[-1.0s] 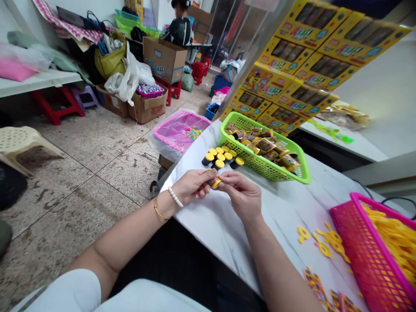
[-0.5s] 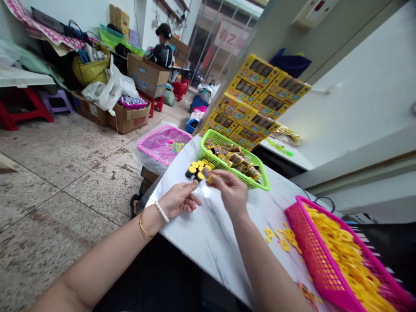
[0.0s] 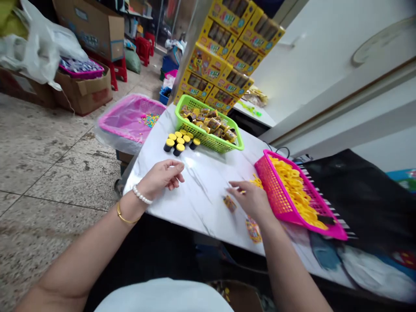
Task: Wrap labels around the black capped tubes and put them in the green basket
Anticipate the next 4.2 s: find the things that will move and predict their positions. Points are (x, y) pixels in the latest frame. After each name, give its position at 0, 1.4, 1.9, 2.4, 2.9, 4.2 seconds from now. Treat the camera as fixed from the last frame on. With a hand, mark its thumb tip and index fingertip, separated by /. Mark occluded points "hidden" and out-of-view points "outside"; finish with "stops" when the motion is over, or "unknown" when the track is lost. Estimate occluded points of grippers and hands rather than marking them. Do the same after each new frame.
yellow printed label sleeve: (229, 204) (231, 203) (188, 164) (176, 170) (168, 164) (166, 154)
left hand: (188, 165)/(183, 168) (196, 175)/(188, 177) (178, 170)/(180, 173) (174, 169)/(174, 170) (167, 160)/(162, 165) (163, 154)/(161, 154)
right hand: (227, 186)/(227, 185) (232, 203)/(236, 207) (191, 162)/(188, 167) (175, 173)/(173, 178) (176, 148)/(188, 153) (190, 143)/(187, 144)

